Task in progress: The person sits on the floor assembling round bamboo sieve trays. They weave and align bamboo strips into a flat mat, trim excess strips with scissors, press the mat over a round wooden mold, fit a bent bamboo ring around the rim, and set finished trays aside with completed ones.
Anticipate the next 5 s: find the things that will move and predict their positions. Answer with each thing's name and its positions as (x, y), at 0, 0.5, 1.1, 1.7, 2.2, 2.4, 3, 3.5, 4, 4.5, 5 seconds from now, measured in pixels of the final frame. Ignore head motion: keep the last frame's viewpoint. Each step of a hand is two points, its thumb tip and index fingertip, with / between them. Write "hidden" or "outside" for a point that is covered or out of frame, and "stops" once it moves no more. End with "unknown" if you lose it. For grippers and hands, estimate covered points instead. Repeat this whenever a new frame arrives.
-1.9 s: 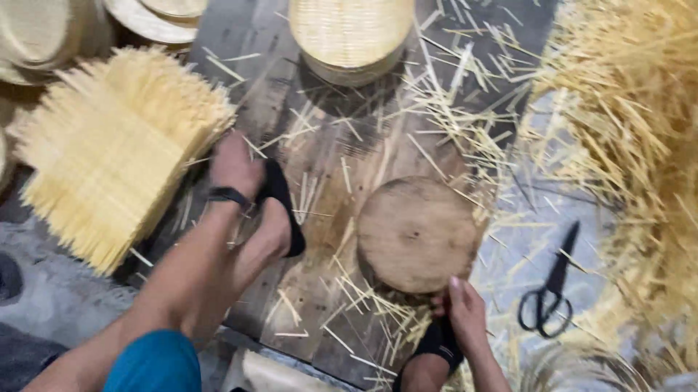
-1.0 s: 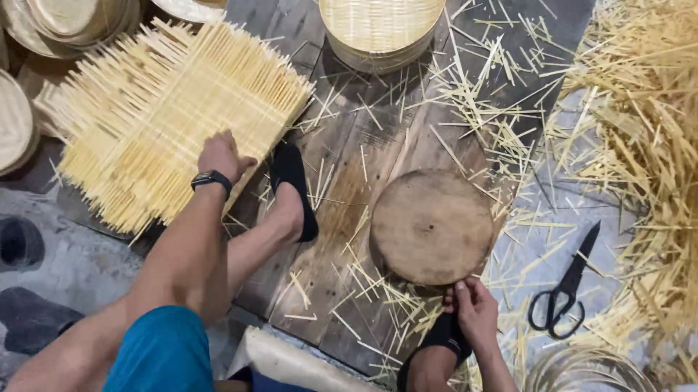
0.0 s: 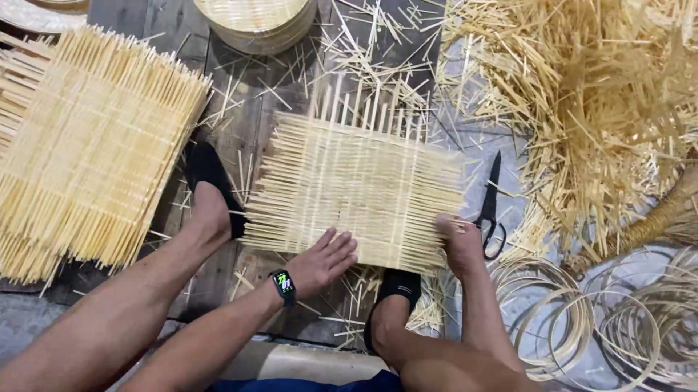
woven bamboo mat: (354, 191) (361, 184) (362, 178) (364, 187) (362, 183) (362, 190) stops
bent bamboo ring: hidden hidden hidden hidden (543, 312) (544, 316) (485, 229) (418, 332) (387, 275) (366, 186) (368, 197)
left hand: (339, 265)/(357, 250) (330, 209)/(306, 180) (346, 213)/(334, 191) (355, 250)/(355, 248) (349, 246)/(346, 247) (361, 251)/(363, 254) (484, 226)/(503, 196) (317, 163)/(348, 229) (364, 163)/(378, 207) (284, 99)/(296, 125) (303, 109)/(310, 144)
right hand: (454, 216)/(438, 216) (392, 219)/(415, 202) (390, 217)/(414, 194) (364, 185)/(379, 137) (545, 308)/(578, 321) (558, 323)/(572, 328) (542, 251)/(531, 238) (361, 227)/(367, 214) (374, 199)/(394, 183) (476, 148)/(447, 157) (463, 158)/(437, 168)

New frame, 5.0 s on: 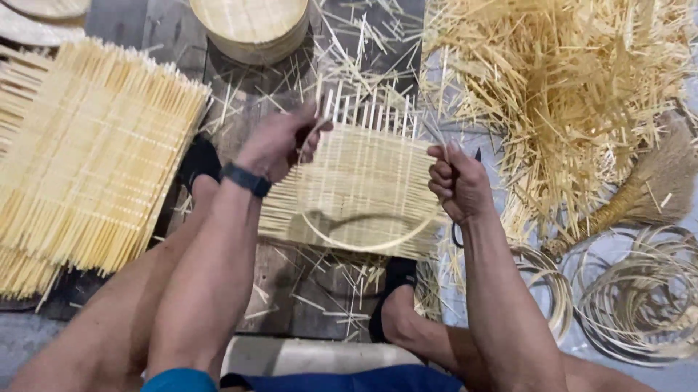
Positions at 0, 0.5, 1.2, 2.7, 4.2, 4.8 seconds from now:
woven bamboo mat: (358, 187) (358, 187) (358, 187) (358, 187) (354, 174) (344, 184)
bent bamboo ring: (373, 180) (358, 160) (349, 188) (355, 193) (352, 182) (344, 187)
left hand: (318, 101)/(324, 132) (283, 111)/(301, 130) (297, 173)/(294, 166) (302, 172)/(298, 167) (361, 125)/(356, 128) (358, 126)/(344, 140)
right hand: (451, 143)/(429, 154) (426, 155)/(424, 149) (402, 182)/(408, 178) (413, 188)/(415, 189) (367, 132)/(368, 128) (388, 140)/(387, 151)

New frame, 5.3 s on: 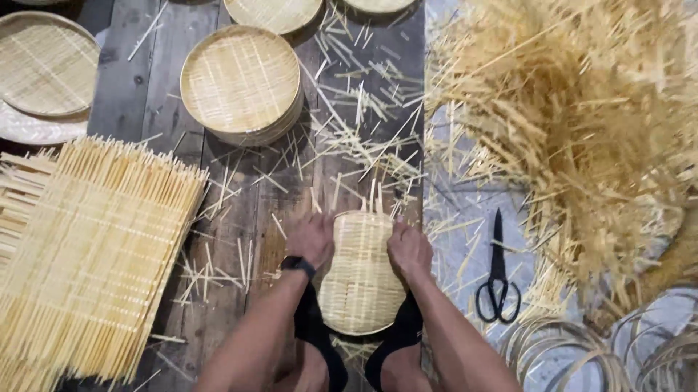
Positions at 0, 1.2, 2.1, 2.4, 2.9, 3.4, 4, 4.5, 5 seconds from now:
woven bamboo mat: (361, 270) (363, 270) (375, 261) (378, 244) (376, 234) (381, 248) (381, 247) (381, 249) (373, 253)
round wooden mold: hidden hidden (383, 263) (384, 247) (379, 235) (384, 250) (384, 249) (384, 252) (375, 255)
bent bamboo ring: (361, 273) (363, 271) (381, 263) (384, 248) (379, 235) (384, 251) (384, 249) (384, 252) (375, 255)
black scissors: (497, 272) (497, 272) (493, 270) (495, 261) (488, 293) (461, 264) (436, 232) (425, 225) (423, 229)
left hand: (331, 216)/(322, 220) (386, 213)/(372, 201) (377, 275)/(376, 245) (396, 272)/(392, 217) (401, 258)/(383, 210) (407, 260)/(379, 217) (398, 264)/(391, 215) (391, 273)/(401, 223) (372, 275)/(404, 243)
right hand: (397, 219)/(395, 235) (402, 219)/(401, 230) (482, 286)/(504, 276) (485, 286)/(501, 283) (484, 316)/(501, 319) (468, 284)/(478, 283) (454, 249)/(471, 243) (455, 246)/(466, 234) (453, 252)/(464, 241)

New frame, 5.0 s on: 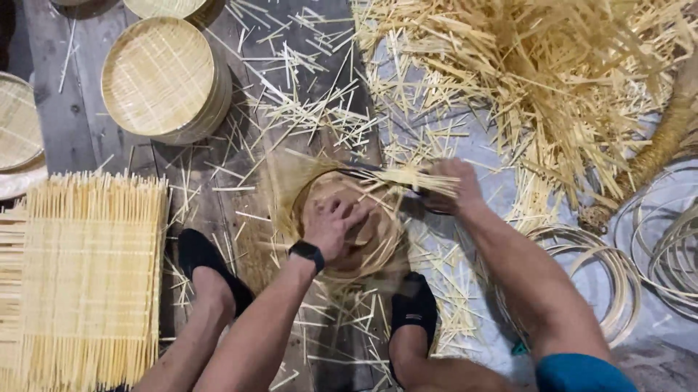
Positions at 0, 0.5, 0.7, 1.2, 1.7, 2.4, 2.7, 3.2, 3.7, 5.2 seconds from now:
woven bamboo mat: (345, 221) (345, 222) (347, 224) (353, 231) (345, 230) (347, 232) (345, 231) (339, 227) (345, 236) (359, 244)
round wooden mold: (347, 223) (348, 225) (350, 226) (357, 234) (348, 234) (348, 234) (346, 233) (341, 229) (346, 237) (360, 246)
bent bamboo ring: (347, 223) (348, 225) (350, 226) (355, 234) (347, 233) (347, 233) (345, 232) (339, 228) (345, 236) (359, 244)
black scissors: (395, 182) (401, 181) (409, 183) (398, 189) (388, 184) (410, 186) (393, 184) (394, 179) (398, 190) (471, 159)
left hand: (350, 243)/(373, 202) (372, 240)/(352, 202) (370, 252)/(360, 209) (358, 248)/(369, 221) (365, 240)/(323, 197) (357, 253)/(361, 207) (353, 247)/(363, 215) (366, 251)/(350, 203) (360, 270)/(363, 222) (362, 182)/(352, 185)
right hand: (432, 197)/(442, 182) (437, 184)/(445, 173) (442, 187)/(448, 180) (417, 201)/(438, 186) (411, 195)/(425, 178) (447, 199)/(456, 187) (423, 188)/(429, 179) (432, 191)/(438, 183) (432, 195)/(443, 195) (412, 227)/(417, 218)

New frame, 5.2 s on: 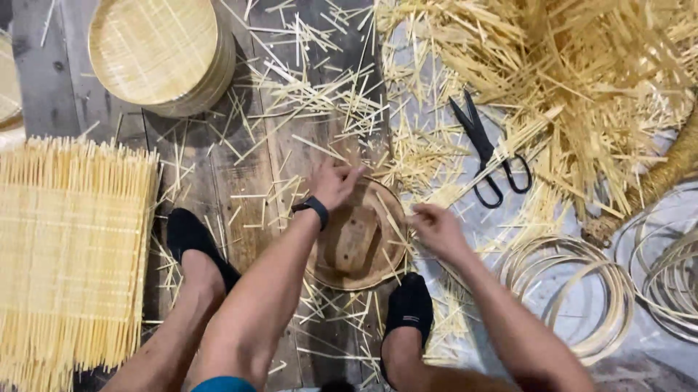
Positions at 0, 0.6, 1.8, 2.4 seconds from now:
woven bamboo mat: (354, 233) (347, 240) (350, 219) (362, 205)
round wooden mold: (356, 235) (348, 241) (350, 220) (370, 216)
bent bamboo ring: (354, 233) (347, 240) (350, 219) (364, 208)
left hand: (362, 170)/(351, 172) (356, 172)/(348, 169) (322, 258)/(326, 256) (321, 261)/(307, 228)
right hand: (409, 219)/(414, 210) (394, 225)/(399, 226) (394, 244)/(389, 250) (385, 226)/(386, 212)

